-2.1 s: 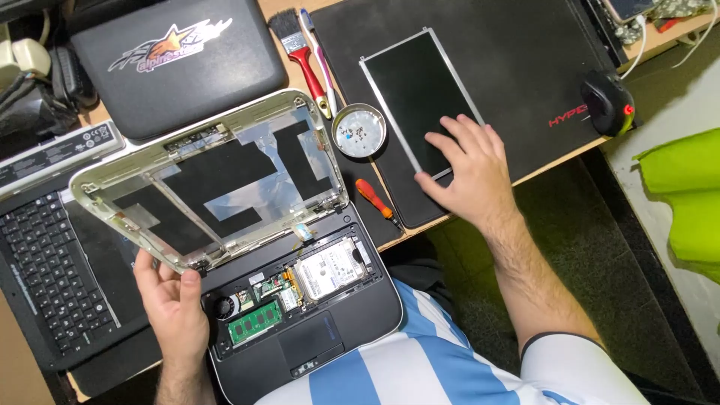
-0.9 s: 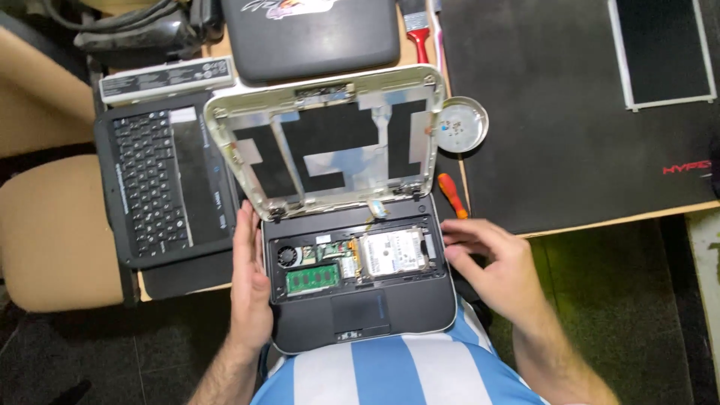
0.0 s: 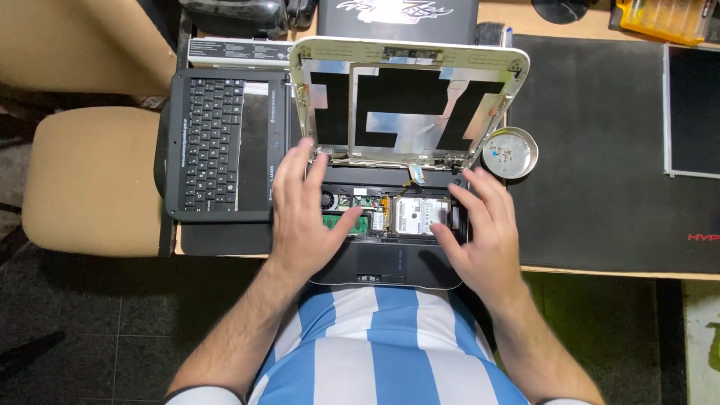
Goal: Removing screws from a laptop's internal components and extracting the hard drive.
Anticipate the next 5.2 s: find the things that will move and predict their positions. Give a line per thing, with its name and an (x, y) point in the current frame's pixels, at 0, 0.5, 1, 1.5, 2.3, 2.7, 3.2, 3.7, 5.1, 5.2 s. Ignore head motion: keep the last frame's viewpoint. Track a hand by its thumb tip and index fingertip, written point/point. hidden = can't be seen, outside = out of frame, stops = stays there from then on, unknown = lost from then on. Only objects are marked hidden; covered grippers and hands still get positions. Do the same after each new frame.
partly disassembled laptop: (391, 174) (397, 166) (392, 162) (383, 162) stops
orange-red screwdriver: (495, 215) (495, 215) (495, 215) (488, 207) (494, 196) (520, 177) (492, 181) (484, 181) (475, 179) (478, 175)
left hand: (363, 205)/(325, 152) (391, 214)/(353, 142) (388, 210)/(348, 129) (348, 207)/(323, 159) (350, 213)/(327, 166) (336, 213)/(330, 191) (334, 201)/(337, 204) stops
right hand: (427, 221)/(450, 186) (410, 205)/(432, 159) (401, 202)/(424, 152) (478, 213)/(494, 196) (498, 192)/(492, 179) (530, 175)/(535, 154) (480, 183)/(514, 168) (463, 181)/(498, 171) (493, 170)/(469, 165) (500, 167)/(484, 159)

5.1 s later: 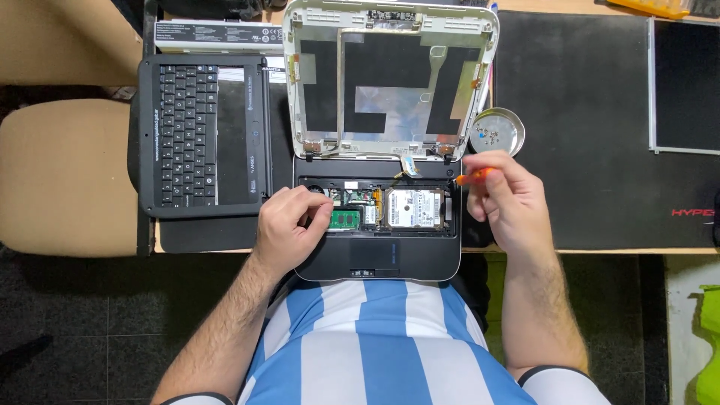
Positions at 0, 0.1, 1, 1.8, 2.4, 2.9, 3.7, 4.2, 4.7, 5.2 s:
orange-red screwdriver: (475, 177) (478, 173) (476, 175) (472, 173) (480, 174) (476, 165) (551, 143) (559, 153) (439, 167) (375, 181)
right hand: (492, 167)/(468, 162) (500, 164)/(483, 155) (481, 170)/(482, 161) (503, 158)/(475, 164) (475, 171)/(485, 161) (479, 162)/(472, 149) (537, 136)/(530, 135) (545, 143)/(540, 141) (427, 174)/(454, 140) (370, 187)/(365, 159)

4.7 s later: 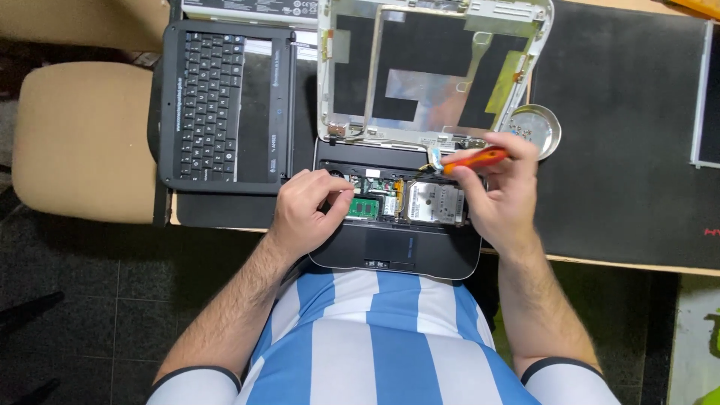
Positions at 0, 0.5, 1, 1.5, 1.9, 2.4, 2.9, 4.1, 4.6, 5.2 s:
orange-red screwdriver: (470, 161) (400, 169) (391, 177) (390, 166) (391, 170) (395, 168) (393, 171) (389, 166) (399, 161) (573, 151)
right hand: (456, 166)/(490, 133) (394, 175)/(392, 145) (385, 177)/(377, 157) (399, 170)/(374, 144) (400, 166)/(382, 167) (403, 159)/(383, 151) (390, 174)/(389, 162) (403, 158)/(373, 149) (408, 162)/(388, 140) (546, 134)/(553, 136)

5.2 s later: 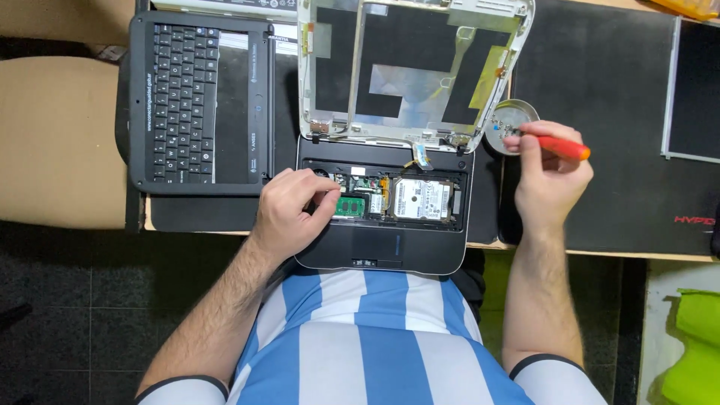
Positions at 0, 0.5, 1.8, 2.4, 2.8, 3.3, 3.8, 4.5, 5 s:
orange-red screwdriver: (554, 145) (587, 149) (490, 183) (494, 177) (495, 177) (491, 172) (497, 173) (524, 166) (592, 139)
right hand: (528, 130)/(534, 131) (569, 131)/(570, 134) (484, 184)/(516, 172) (524, 168)/(507, 155) (504, 177)/(504, 161) (516, 164)/(487, 158) (501, 176)/(494, 154) (530, 164)/(530, 145) (571, 127)/(568, 123)

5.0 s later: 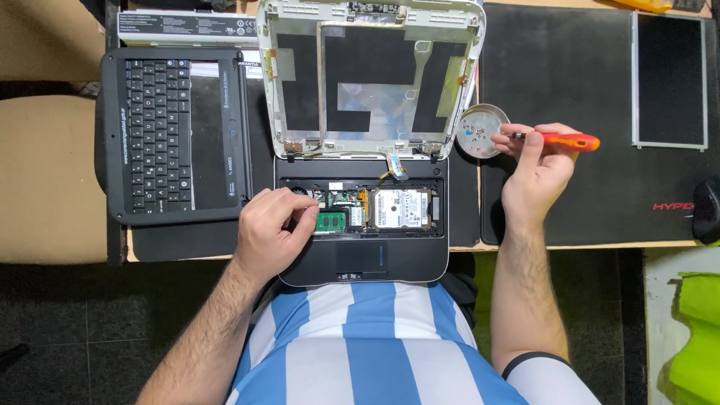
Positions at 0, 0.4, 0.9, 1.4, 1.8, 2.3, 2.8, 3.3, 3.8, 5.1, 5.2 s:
orange-red screwdriver: (558, 139) (538, 154) (472, 202) (467, 206) (456, 224) (463, 224) (465, 221) (462, 222) (462, 219) (471, 209) (470, 210)
right hand: (537, 129)/(535, 126) (515, 146)/(520, 143) (458, 209)/(501, 181) (448, 210)/(487, 185) (450, 228)/(462, 223) (478, 222)/(449, 218) (483, 223)/(465, 209) (469, 222)/(456, 213) (485, 218)/(454, 206) (466, 208)/(473, 195) (464, 210)/(473, 196)

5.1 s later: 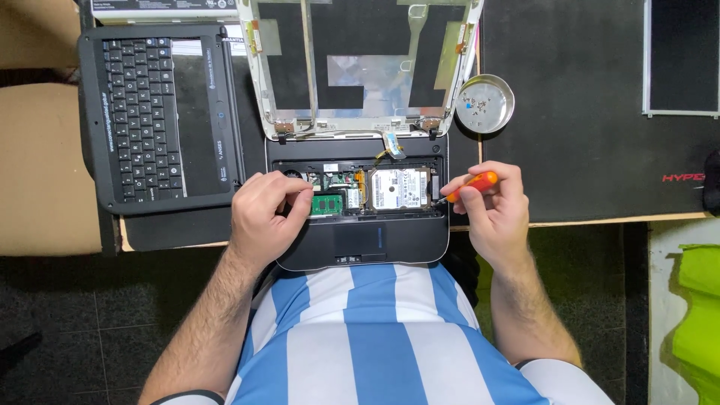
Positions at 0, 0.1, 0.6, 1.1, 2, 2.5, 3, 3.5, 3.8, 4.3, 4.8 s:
orange-red screwdriver: (470, 187) (469, 188) (470, 190) (462, 198) (529, 154) (550, 128) (400, 199) (369, 207) (370, 206) (359, 220) (358, 233)
right hand: (464, 186)/(472, 172) (463, 189)/(473, 174) (462, 190)/(474, 175) (458, 208)/(461, 164) (498, 149)/(527, 133) (531, 117)/(534, 118) (386, 208)/(408, 175) (362, 215)/(366, 189) (363, 215)/(370, 188) (355, 229)/(354, 210) (348, 245)/(339, 228)

